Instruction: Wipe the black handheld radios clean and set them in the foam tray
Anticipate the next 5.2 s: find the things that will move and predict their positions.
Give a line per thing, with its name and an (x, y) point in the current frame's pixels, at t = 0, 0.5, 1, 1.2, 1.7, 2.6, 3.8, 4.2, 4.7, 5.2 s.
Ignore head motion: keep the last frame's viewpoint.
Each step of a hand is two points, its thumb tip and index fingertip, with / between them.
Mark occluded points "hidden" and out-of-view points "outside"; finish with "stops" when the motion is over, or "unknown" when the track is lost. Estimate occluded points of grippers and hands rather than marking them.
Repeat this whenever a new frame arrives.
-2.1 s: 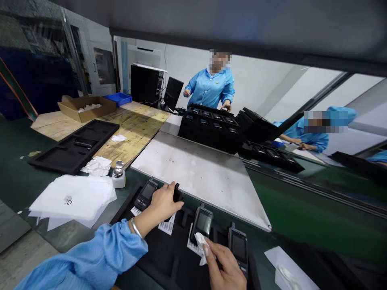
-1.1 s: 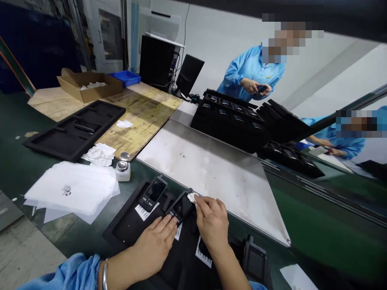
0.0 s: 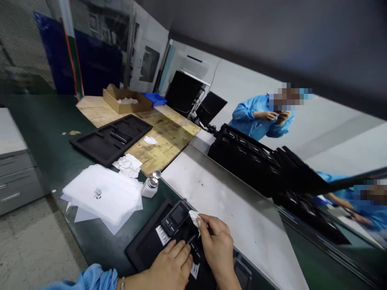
small white wiping cloth: (194, 217) (156, 178) (154, 179) (181, 191) (185, 213) (187, 211) (211, 224) (195, 238) (215, 234) (260, 276)
left hand: (190, 275)/(192, 253) (171, 246)/(174, 236) (175, 263)/(175, 234) (175, 265)/(175, 234) (174, 262)/(175, 235) (165, 257)/(176, 235) outside/(205, 264) (189, 288)/(205, 265) (182, 281)/(203, 265) outside/(217, 283)
right hand: (199, 219)/(196, 216) (155, 178)/(153, 178) (157, 180)/(153, 178) (180, 191)/(179, 190) (185, 214)/(181, 211) (188, 212)/(181, 209) (214, 237)/(208, 234) (209, 235)/(202, 234) (222, 242)/(215, 239) (266, 286)/(256, 279)

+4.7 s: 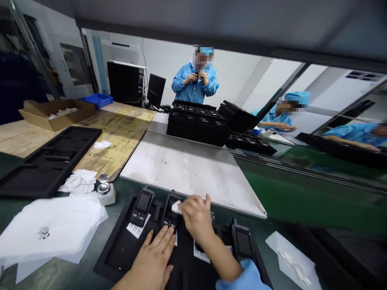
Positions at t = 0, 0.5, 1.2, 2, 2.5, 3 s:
small white wiping cloth: (177, 207) (213, 220) (198, 232) (215, 219) (270, 251) (252, 237)
left hand: (161, 265)/(176, 238) (174, 268)/(186, 247) outside/(214, 260) (199, 288)/(212, 263) outside outside/(258, 286)
right hand: (183, 211)/(177, 211) (218, 226)/(212, 225) (209, 228)/(204, 230) (221, 229)/(213, 228) (284, 253)/(271, 245) (261, 248)/(248, 244)

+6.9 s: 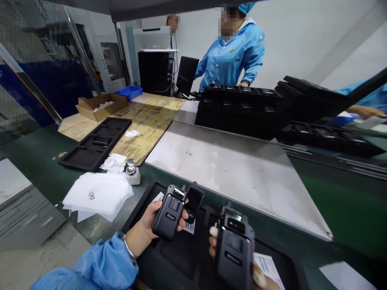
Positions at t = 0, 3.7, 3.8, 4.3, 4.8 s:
small white wiping cloth: hidden hidden hidden (228, 234) outside
black handheld radio: (169, 213) (160, 190) stops
black handheld radio: (193, 201) (193, 198) (193, 197) (192, 208) (193, 238)
black handheld radio: (227, 214) (225, 219) (224, 216) (228, 221) (227, 250)
left hand: (162, 201)/(185, 205) (195, 216)/(191, 187) (196, 216)/(192, 186) (195, 211)/(189, 192) (181, 240)/(209, 238)

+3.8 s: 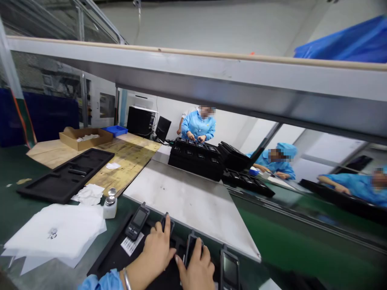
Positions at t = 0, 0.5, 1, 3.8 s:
small white wiping cloth: hidden (194, 261) outside hidden
black handheld radio: (167, 226) (166, 236) (166, 251) (168, 229)
black handheld radio: (192, 248) (195, 251) (193, 272) (196, 249)
left hand: (169, 248)/(166, 215) (168, 237)/(164, 222) (158, 250)/(179, 252) (162, 240)/(165, 215)
right hand: (184, 251)/(200, 239) (196, 255)/(204, 243) (205, 282)/(194, 264) unknown

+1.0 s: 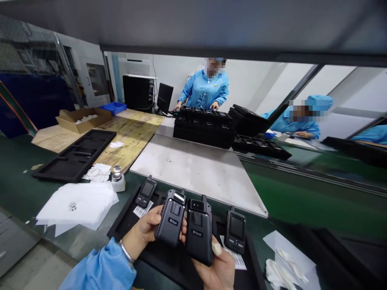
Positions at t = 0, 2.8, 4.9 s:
black handheld radio: (171, 217) (175, 197) (172, 202)
black handheld radio: (199, 231) (202, 211) (202, 211)
left hand: (162, 219)/(184, 218) (170, 206)/(171, 186) unknown

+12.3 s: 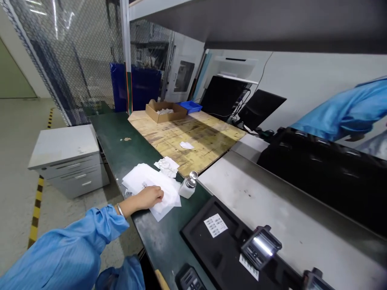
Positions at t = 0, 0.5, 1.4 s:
translucent white plastic bag: (158, 197) (160, 241) (169, 242)
left hand: (161, 200)/(161, 201) (173, 257)/(171, 260) (192, 270)/(192, 275)

